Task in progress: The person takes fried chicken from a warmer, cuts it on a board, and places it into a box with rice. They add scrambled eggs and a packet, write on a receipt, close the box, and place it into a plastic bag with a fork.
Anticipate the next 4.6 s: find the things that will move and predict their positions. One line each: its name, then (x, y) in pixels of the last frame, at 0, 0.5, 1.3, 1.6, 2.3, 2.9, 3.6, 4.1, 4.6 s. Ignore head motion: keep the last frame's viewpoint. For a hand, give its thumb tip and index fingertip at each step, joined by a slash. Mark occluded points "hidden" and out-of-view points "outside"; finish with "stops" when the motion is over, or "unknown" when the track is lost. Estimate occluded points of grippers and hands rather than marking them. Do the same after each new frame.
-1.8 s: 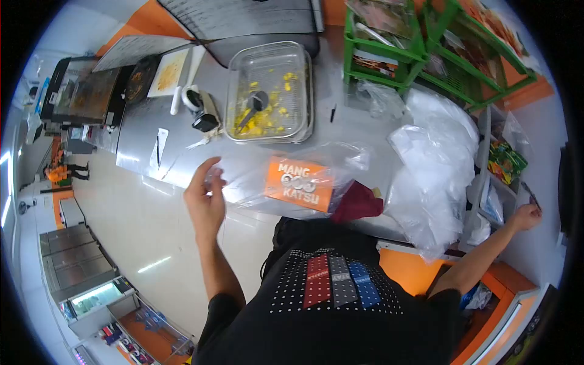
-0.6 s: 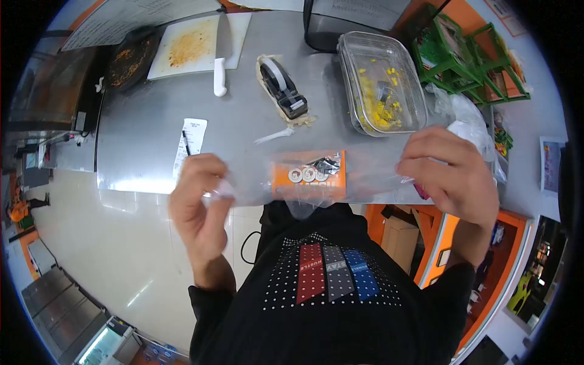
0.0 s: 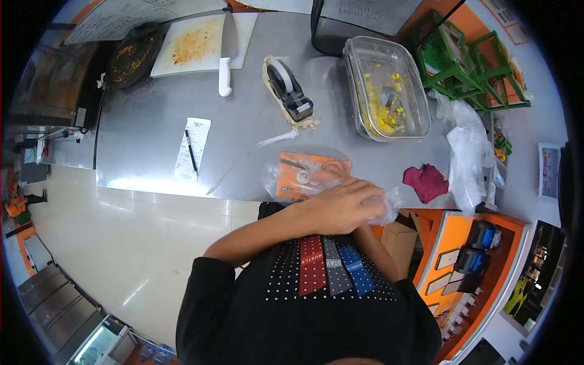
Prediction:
orange takeaway box: (310, 176) (310, 176) (348, 221) (377, 204) (324, 237) (251, 188) (250, 179) (247, 175) (239, 166)
clear plastic bag: (312, 178) (296, 181) (310, 233) (338, 216) (273, 236) (255, 196) (250, 191) (231, 175) (231, 193)
left hand: (367, 220)/(375, 210) (327, 211)/(336, 170) (321, 206)/(329, 191) (312, 184)/(299, 172) (268, 213)/(255, 221) (249, 179)/(242, 174) (254, 175)/(246, 172) (242, 174)/(242, 174) (238, 180)/(241, 171)
right hand: (320, 195)/(324, 178) (296, 202)/(298, 179) (357, 169)/(334, 178) (371, 216)/(343, 165) (367, 256)/(345, 176) (304, 178)/(300, 168) (303, 135)/(303, 132) (256, 186)/(257, 185) (248, 170)/(249, 163)

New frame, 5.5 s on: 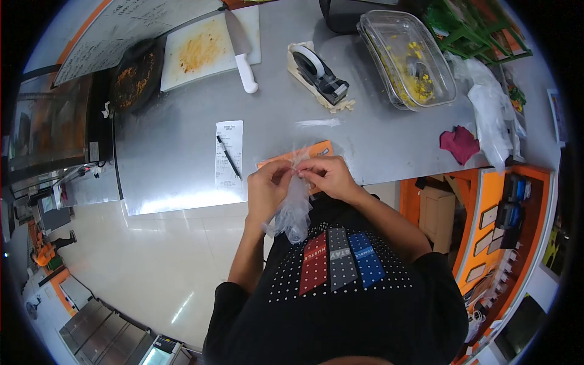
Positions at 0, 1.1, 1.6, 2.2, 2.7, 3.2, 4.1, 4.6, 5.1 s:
clear plastic bag: (295, 194) (303, 182) (307, 191) (309, 187) (309, 186) (310, 185) (312, 179) (304, 178) (305, 154)
white paper receipt: (228, 154) (228, 154) (228, 154) (228, 154) (228, 154) (228, 154) (228, 154) (225, 160) (212, 160)
black pen: (229, 157) (229, 157) (229, 157) (229, 157) (229, 157) (229, 157) (229, 157) (227, 160) (249, 141)
left hand: (292, 172)/(288, 166) (288, 160)/(285, 159) (291, 170)/(291, 166) (291, 170)/(292, 166) (291, 170)/(292, 166) (291, 169)/(291, 165) (294, 166)/(296, 162) (239, 174)/(219, 155) (212, 167)/(201, 148)
right hand: (303, 174)/(301, 169) (298, 172)/(297, 159) (302, 170)/(299, 162) (304, 170)/(306, 162) (304, 170)/(306, 162) (304, 169)/(306, 161) (324, 152)/(322, 145) (313, 190)/(309, 157) (321, 183)/(328, 140)

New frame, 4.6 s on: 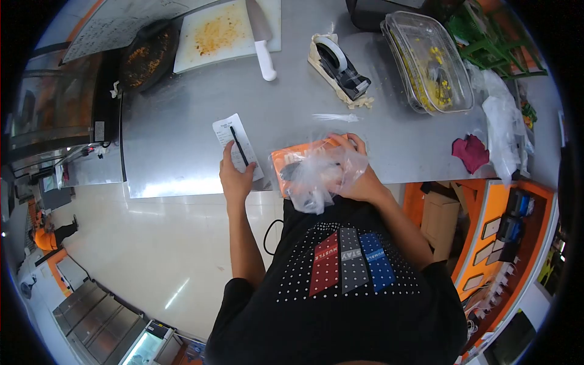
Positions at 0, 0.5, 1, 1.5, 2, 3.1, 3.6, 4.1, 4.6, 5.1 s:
orange takeaway box: (310, 166) (314, 152) (337, 143) (339, 141) (347, 148) (346, 146) (339, 146) (335, 144) (337, 142) (348, 145)
clear plastic bag: (319, 172) (321, 148) (340, 133) (344, 131) (343, 140) (341, 139) (331, 138) stops
white paper receipt: (237, 147) (226, 147) (305, 152) (298, 130) (312, 135) (312, 133) (310, 141) (303, 139) (304, 141) (312, 138)
black pen: (240, 147) (266, 130) stops
left hand: (251, 162)/(232, 142) (226, 153)/(215, 132) (306, 168)/(303, 155) (297, 141)/(299, 118) (313, 148)/(313, 126) (316, 145)/(316, 128) (316, 152)/(317, 139) (315, 152)/(316, 143) (316, 150)/(318, 138) (302, 145)/(292, 127)
right hand: (327, 185)/(326, 151) (335, 178)/(346, 136) (348, 169)/(359, 126) (347, 172)/(345, 134) (361, 78)/(362, 71) (367, 103)/(368, 102) (326, 116)/(324, 113) (326, 113)/(326, 109) (326, 114)/(327, 107) (369, 97)/(368, 92)

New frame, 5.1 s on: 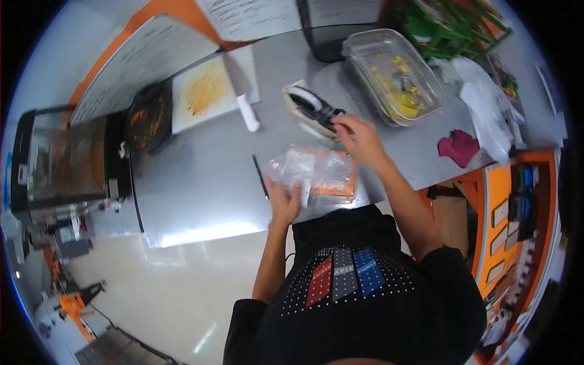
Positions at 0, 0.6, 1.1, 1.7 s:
orange takeaway box: (328, 176) (409, 188) (499, 222) hidden
clear plastic bag: (315, 173) (402, 185) (502, 208) hidden
white paper receipt: (299, 175) (383, 200) (498, 202) hidden
left hand: (292, 184)/(280, 170) (385, 199)/(374, 176) (501, 200)/(502, 187) (503, 187)/(506, 183)
right hand: (337, 128)/(336, 124) (422, 195)/(420, 176) (501, 228)/(503, 221) unknown

